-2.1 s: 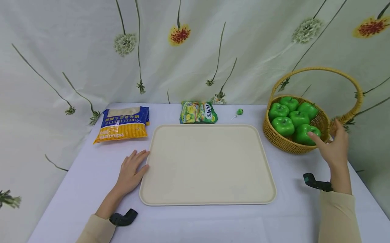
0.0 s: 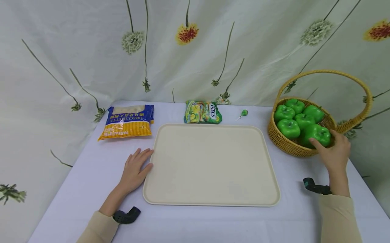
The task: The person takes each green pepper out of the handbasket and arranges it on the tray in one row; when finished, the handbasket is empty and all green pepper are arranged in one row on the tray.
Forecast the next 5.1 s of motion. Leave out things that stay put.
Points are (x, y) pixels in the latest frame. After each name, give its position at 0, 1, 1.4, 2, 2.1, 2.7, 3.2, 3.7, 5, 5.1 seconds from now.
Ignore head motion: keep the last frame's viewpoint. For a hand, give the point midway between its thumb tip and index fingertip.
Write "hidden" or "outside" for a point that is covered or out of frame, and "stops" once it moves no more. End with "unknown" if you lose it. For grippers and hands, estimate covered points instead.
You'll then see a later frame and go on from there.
green bell pepper: (317, 136) (252, 133) (200, 134) (163, 138) (162, 140) (159, 144) (158, 146) stops
right hand: (314, 134) (246, 130) (190, 132) (154, 137) (152, 138) (152, 142) (149, 144) (170, 142) (288, 124) (287, 124)

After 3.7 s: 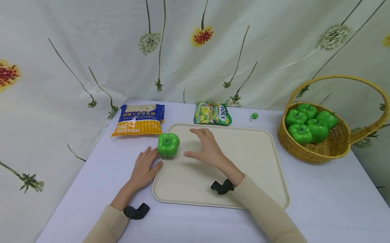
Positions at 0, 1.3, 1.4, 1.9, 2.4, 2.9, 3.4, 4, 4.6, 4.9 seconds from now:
green bell pepper: (300, 134) (300, 134) (300, 134) (301, 133) (301, 133) (304, 131) (306, 127) (254, 134) (209, 140) (199, 143)
right hand: (181, 141) (300, 128) (299, 128) (297, 129) (295, 130) (302, 129) (305, 124) (250, 131) (203, 138) (192, 141)

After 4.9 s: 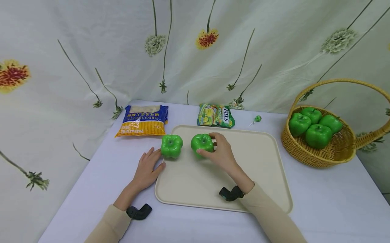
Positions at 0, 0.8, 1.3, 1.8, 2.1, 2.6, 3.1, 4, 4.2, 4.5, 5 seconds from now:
green bell pepper: (202, 145) (197, 148) (194, 148) stops
right hand: (195, 143) (190, 146) (189, 147) (188, 147) (189, 146) (206, 146) (264, 138) (321, 126) (320, 127) stops

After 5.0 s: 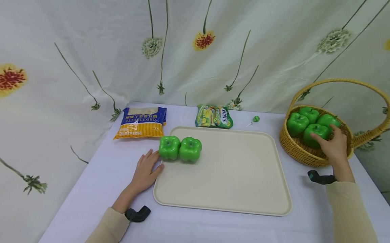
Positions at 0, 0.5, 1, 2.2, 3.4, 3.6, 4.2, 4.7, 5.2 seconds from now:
green bell pepper: (316, 135) (316, 135) (318, 135) (287, 131) (214, 152) stops
right hand: (315, 128) (315, 130) (319, 130) (287, 129) (211, 149) (211, 149) (209, 149) (209, 150) (222, 149)

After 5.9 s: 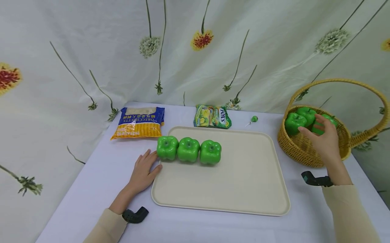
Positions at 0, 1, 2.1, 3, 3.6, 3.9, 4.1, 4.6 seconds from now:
green bell pepper: (296, 124) (295, 124) (296, 124) (307, 121) (291, 131) (271, 139) (254, 144) (237, 152)
right hand: (300, 120) (296, 116) (293, 121) (307, 118) (291, 130) (271, 137) (253, 143) (235, 150)

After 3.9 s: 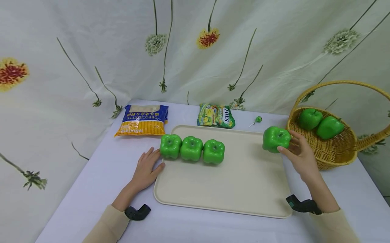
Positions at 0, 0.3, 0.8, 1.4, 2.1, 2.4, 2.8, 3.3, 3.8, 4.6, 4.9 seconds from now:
green bell pepper: (276, 140) (259, 145) (241, 152) (238, 154) stops
right hand: (276, 138) (258, 143) (239, 151) (235, 153) (233, 153) (233, 153) (235, 152) (279, 134) (327, 122) stops

